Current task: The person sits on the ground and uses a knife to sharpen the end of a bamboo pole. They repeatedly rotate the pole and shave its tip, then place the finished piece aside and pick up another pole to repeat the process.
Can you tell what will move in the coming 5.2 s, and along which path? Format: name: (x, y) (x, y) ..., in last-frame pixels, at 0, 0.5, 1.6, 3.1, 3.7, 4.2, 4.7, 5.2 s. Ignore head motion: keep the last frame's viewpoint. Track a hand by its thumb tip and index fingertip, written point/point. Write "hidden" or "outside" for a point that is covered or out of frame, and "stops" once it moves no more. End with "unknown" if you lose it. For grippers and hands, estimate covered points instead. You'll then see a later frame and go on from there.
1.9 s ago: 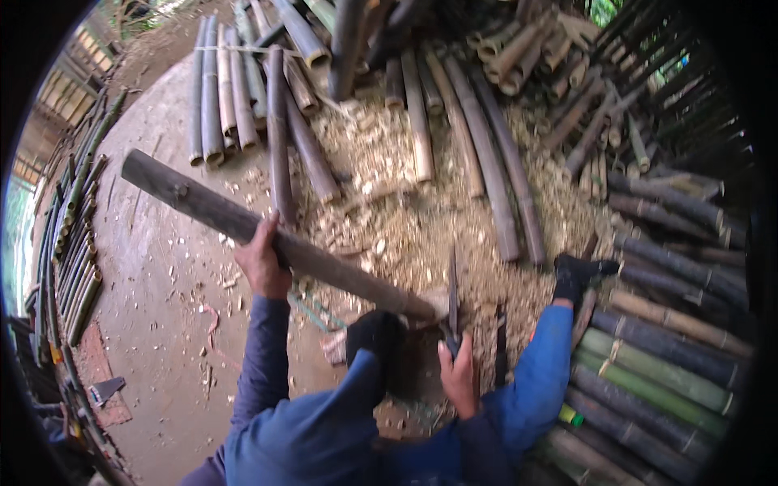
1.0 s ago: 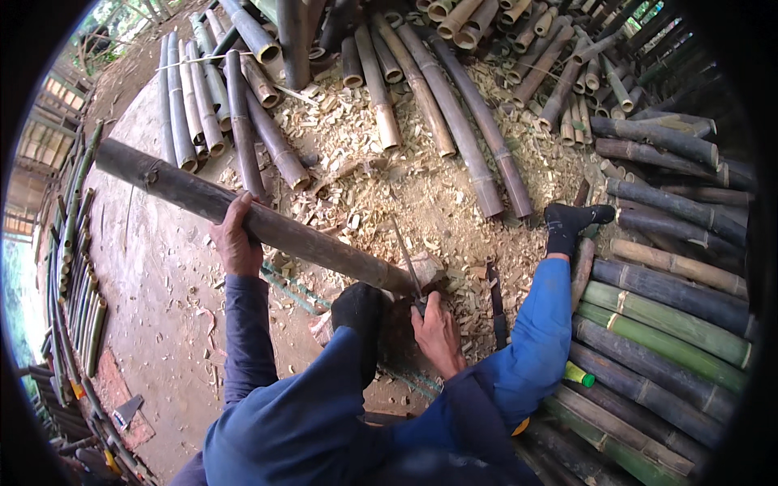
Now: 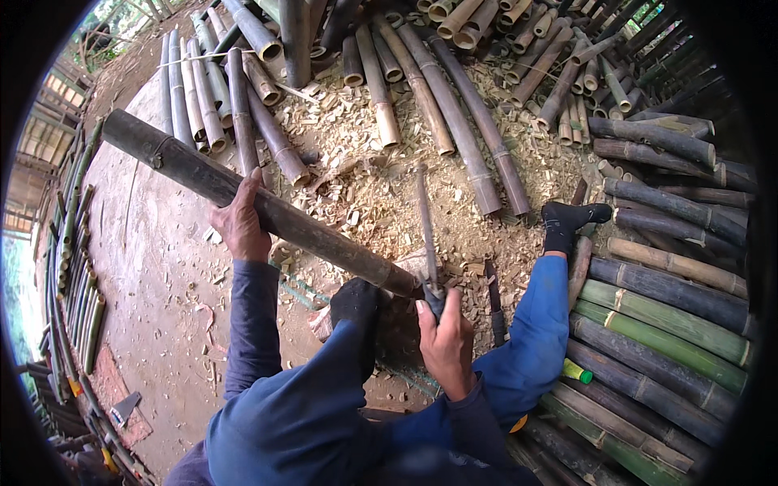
large knife with dark handle: (428, 243) (432, 271) (430, 242) (416, 271) (427, 244) (438, 267) (420, 288) (415, 268)
dark brown bamboo pole: (267, 211) (263, 209) (256, 217) (252, 218) stops
left hand: (254, 173)/(241, 177) (252, 174)/(242, 178) (233, 181)/(226, 185) (220, 193)/(221, 186) (239, 188)/(234, 185) (243, 196)/(229, 178) (236, 188)/(223, 188) (230, 201)/(220, 189)

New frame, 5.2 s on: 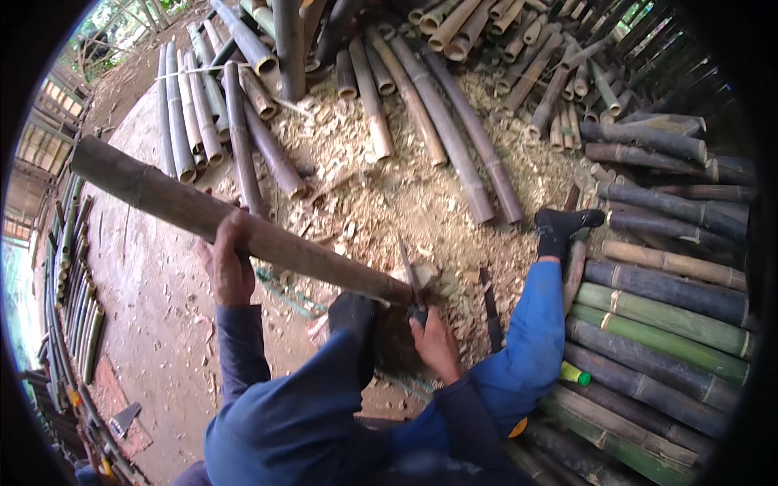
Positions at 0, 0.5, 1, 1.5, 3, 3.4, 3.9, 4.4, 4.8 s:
large knife with dark handle: (411, 277) (413, 277) (420, 267) (425, 274) (429, 284) (439, 284) (411, 277) (416, 275) (418, 275)
dark brown bamboo pole: (247, 231) (243, 237) (245, 246) (272, 191) (265, 231) (262, 230) (259, 231) stops
left hand: (229, 213)/(220, 202) (229, 211)/(221, 203) (233, 234)/(216, 206) (296, 205)/(247, 182) (261, 204)/(254, 206) (260, 204)/(256, 205) (253, 214)/(247, 206) (257, 214)/(246, 210) (245, 215)/(240, 210)

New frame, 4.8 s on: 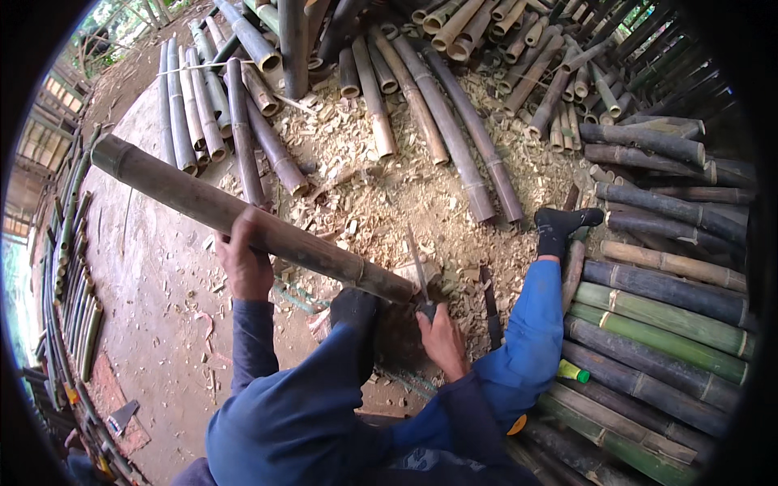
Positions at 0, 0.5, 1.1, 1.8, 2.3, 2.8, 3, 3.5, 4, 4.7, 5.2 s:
large knife with dark handle: (419, 272) (414, 255) (439, 275) (419, 255) (428, 243) (453, 262) (415, 271) (417, 264) (424, 254) (414, 274) (426, 272)
dark brown bamboo pole: (258, 228) (249, 228) (249, 232) (252, 229) (256, 235) (254, 233) (256, 231) (252, 232) (254, 242) (247, 238) (282, 231)
left hand: (249, 210)/(243, 205) (258, 207)/(246, 202) (257, 224)/(237, 201) (251, 211)/(238, 200) (244, 209)/(234, 207) (253, 213)/(243, 199) (244, 214)/(237, 203) (254, 214)/(242, 206) (237, 215)/(226, 206) (250, 232)/(232, 203) (312, 251)/(300, 238)

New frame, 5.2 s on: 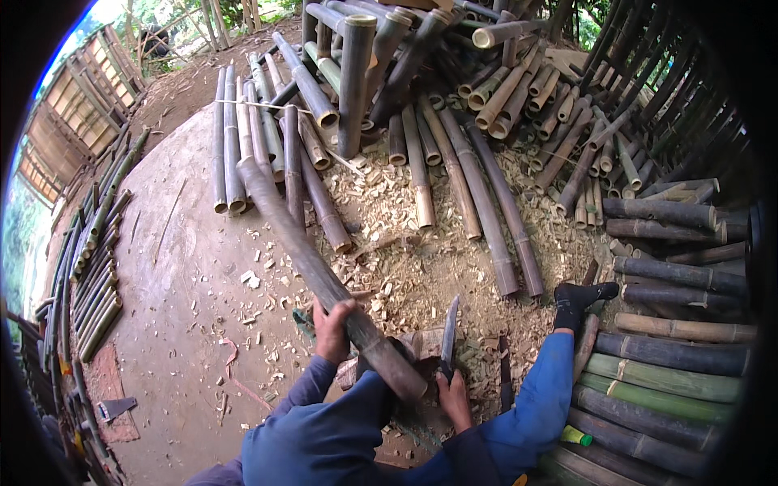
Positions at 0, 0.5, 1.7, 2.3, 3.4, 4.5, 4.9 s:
large knife with dark handle: (449, 338) (449, 338) (447, 334) (446, 334) (455, 322) stops
dark brown bamboo pole: (322, 282) (409, 240) (368, 208) (368, 208) (368, 206) (369, 201) (358, 251)
slim purplish bamboo pole: (293, 176) (293, 176) (308, 180) (302, 188) (318, 149) stops
gray-brown bamboo pole: (484, 200) (484, 200) (484, 200) (484, 200) (483, 201) (444, 253) (397, 250)
left hand: (351, 305)/(339, 292) (424, 254)/(401, 240) (335, 211)/(313, 207) (326, 257)/(317, 253) (365, 290)/(344, 265) (377, 244)/(349, 228) (359, 298)/(362, 296)
right hand: (438, 372)/(448, 373) (437, 373)/(445, 371) (438, 377)/(446, 378) (438, 377)/(446, 378) (498, 288)/(517, 276) (453, 362)/(447, 350) (400, 335)/(401, 329)

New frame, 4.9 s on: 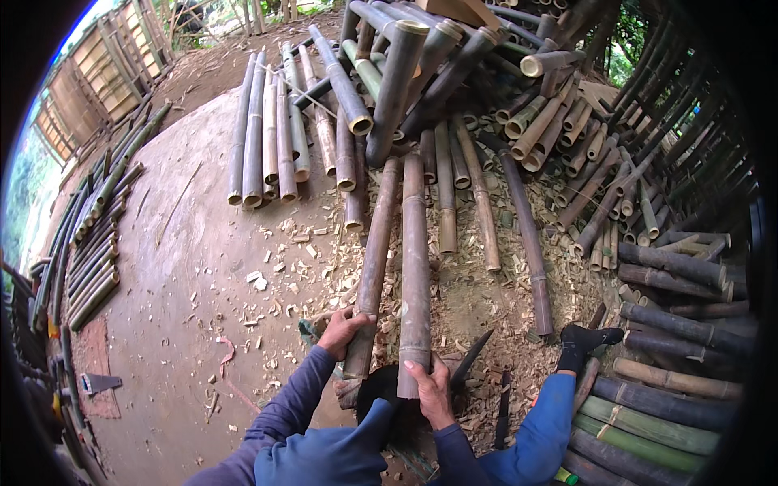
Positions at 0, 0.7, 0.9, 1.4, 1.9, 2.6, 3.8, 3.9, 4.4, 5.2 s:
large knife with dark handle: (468, 360) (468, 360) (468, 360) (468, 360) (468, 360) (468, 360) (468, 360) (468, 360) (468, 360) (485, 377)
dark brown bamboo pole: (374, 267) (377, 275) (379, 268) (378, 270) (375, 270) (371, 238) (368, 239) (372, 235) (380, 258) (380, 258)
gray-brown bamboo pole: (416, 273) (402, 276) (402, 272) (403, 274) (406, 276) (551, 259) hidden hidden hidden hidden
dark purple bamboo pole: (529, 237) (529, 237) (529, 237) (529, 237) (529, 237) (529, 237) (531, 252) (531, 260) (381, 318) (318, 295)
left hand: (370, 318)/(373, 315) (379, 319)/(382, 317) (379, 320)/(383, 317) (377, 320)/(380, 317) (380, 328)/(375, 320) (348, 330)/(329, 306) (348, 325)/(329, 301) (351, 310)/(333, 284) (379, 269)/(382, 275) (306, 269)/(303, 265)
right hand: (409, 363)/(410, 355) (402, 352)/(398, 350) (400, 352)/(398, 349) (398, 351)/(398, 345) (391, 354)/(402, 344) (501, 333)/(511, 329) (532, 314)/(544, 303) (530, 332)/(533, 323) (491, 397)/(485, 388) (450, 415)/(462, 408)

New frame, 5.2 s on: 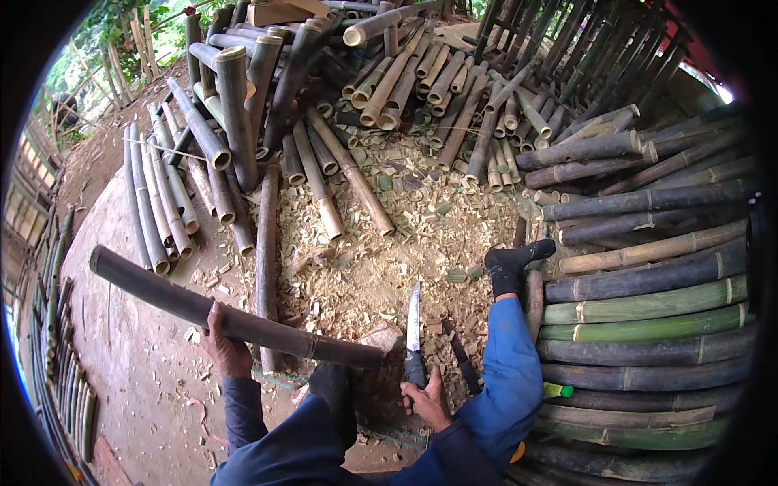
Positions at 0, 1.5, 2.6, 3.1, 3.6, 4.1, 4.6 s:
large knife with dark handle: (413, 334) (370, 326) (398, 332) (378, 335) (370, 324) (386, 310) (405, 313)
dark purple bamboo pole: (237, 324) (229, 317) (225, 321) (224, 316) (223, 315) stops
left hand: (212, 307)/(211, 304) (225, 298)/(211, 288) (220, 300)/(210, 297) (227, 311)/(211, 292) (222, 299)/(207, 293) (225, 294)/(210, 282) (228, 306)/(209, 279)
right hand: (406, 382)/(417, 371) (386, 374)/(400, 365) (385, 363)/(397, 361) (383, 363)/(399, 361) (383, 367)/(398, 362) (391, 367)/(405, 359) (400, 372)/(412, 362)

